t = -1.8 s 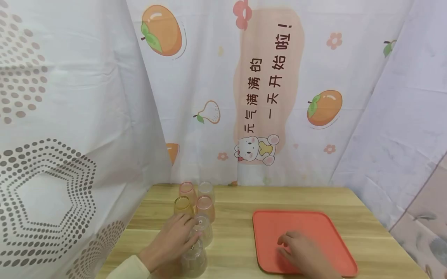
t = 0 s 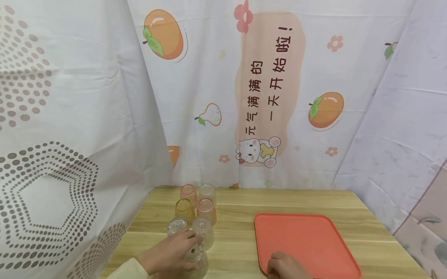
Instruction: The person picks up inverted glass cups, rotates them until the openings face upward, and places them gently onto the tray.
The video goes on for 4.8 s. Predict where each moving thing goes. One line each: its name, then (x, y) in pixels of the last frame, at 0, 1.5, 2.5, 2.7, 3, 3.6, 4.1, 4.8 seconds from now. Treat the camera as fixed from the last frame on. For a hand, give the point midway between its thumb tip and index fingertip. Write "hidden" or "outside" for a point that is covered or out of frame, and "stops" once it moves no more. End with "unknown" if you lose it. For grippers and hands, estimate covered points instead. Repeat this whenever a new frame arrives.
clear glass cup: (196, 261) (205, 251) (213, 250) (216, 247) (219, 246) (228, 247) (232, 248) (241, 240)
left hand: (198, 257) (202, 250) (204, 245) (204, 241) (209, 243) (216, 244) (218, 248) (227, 265)
right hand: outside outside outside outside (258, 270) (244, 262) (245, 258) (252, 249)

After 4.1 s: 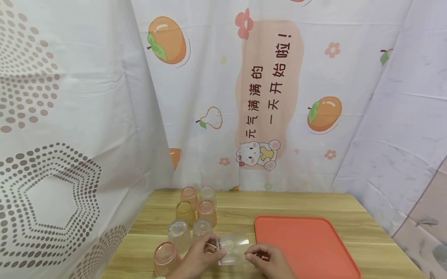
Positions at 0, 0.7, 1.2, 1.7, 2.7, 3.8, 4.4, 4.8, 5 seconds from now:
clear glass cup: (233, 249) (242, 241) (255, 235) (262, 231) (276, 227) (300, 227) (308, 224) (311, 225) (314, 225)
left hand: (219, 249) (227, 266) (239, 270) (252, 273) (259, 276) stops
right hand: (246, 259) (253, 249) (264, 243) (273, 240) (285, 237) (309, 237) (317, 235) (321, 233) (323, 233)

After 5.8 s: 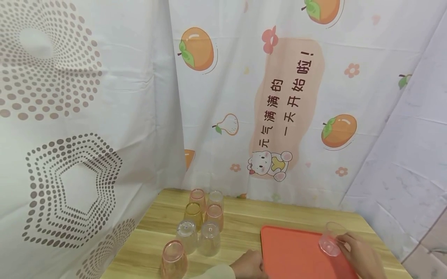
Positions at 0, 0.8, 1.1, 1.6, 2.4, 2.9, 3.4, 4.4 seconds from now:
right hand: (338, 246) (337, 242) (337, 242) (336, 241) (319, 248) (304, 261) (290, 273) outside

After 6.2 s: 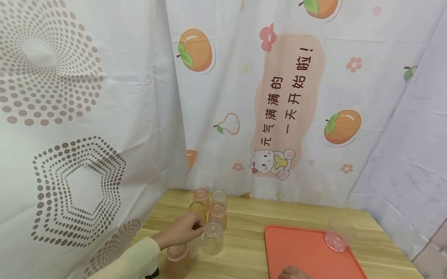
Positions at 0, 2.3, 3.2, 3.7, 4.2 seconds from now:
pink glass cup: (178, 260) (182, 259) (199, 258) (212, 257) (222, 256)
left hand: (199, 236) (181, 257) (195, 263) (204, 261) (214, 258)

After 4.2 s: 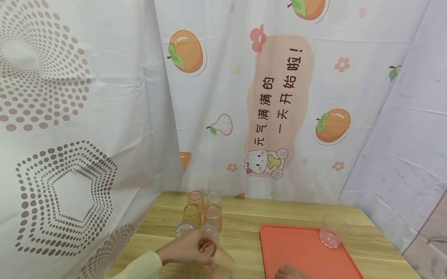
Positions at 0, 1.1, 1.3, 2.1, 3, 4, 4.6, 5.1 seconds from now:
pink glass cup: (217, 258) (230, 258) (233, 259) (240, 259) (242, 260) (245, 259) (248, 255) (262, 248)
left hand: (210, 260) (224, 260) (225, 260) (231, 259) (234, 259) (233, 256) (237, 261) (236, 274)
right hand: outside outside outside (260, 276) (255, 278) (258, 271) (262, 263) (273, 259)

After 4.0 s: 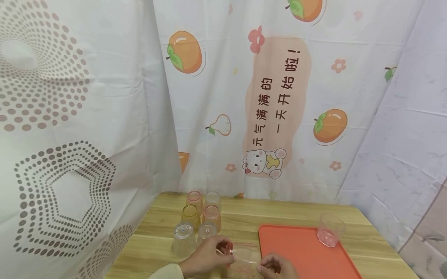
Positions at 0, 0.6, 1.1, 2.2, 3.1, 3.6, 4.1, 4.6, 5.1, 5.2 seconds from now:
pink glass cup: (244, 258) (247, 255) (261, 247) (284, 239) (303, 236) (314, 236) (326, 241) (335, 249) (342, 254) (342, 253)
left hand: (232, 256) (236, 260) (236, 274) (252, 277) (260, 277) (260, 278) stops
right hand: (257, 270) (261, 263) (272, 258) (294, 252) (313, 249) (324, 249) (334, 254) (341, 260) stops

